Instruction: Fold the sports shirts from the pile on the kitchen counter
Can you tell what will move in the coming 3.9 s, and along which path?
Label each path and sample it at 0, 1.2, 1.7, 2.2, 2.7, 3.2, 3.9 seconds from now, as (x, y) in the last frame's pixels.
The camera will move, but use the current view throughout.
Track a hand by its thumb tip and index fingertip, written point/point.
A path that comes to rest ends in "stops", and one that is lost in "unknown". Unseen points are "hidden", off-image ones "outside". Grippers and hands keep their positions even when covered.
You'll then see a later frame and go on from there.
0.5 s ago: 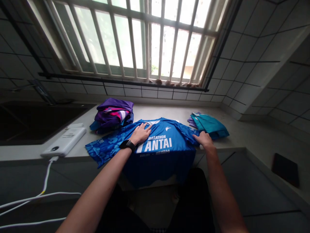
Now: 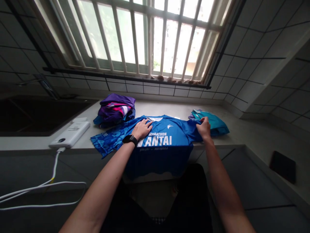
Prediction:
right hand: (195, 123)/(198, 121) (171, 129)/(172, 124) (176, 122)/(177, 119) (171, 127)/(174, 123) (175, 124)/(178, 120) (176, 132)/(178, 127) (163, 128)/(163, 123)

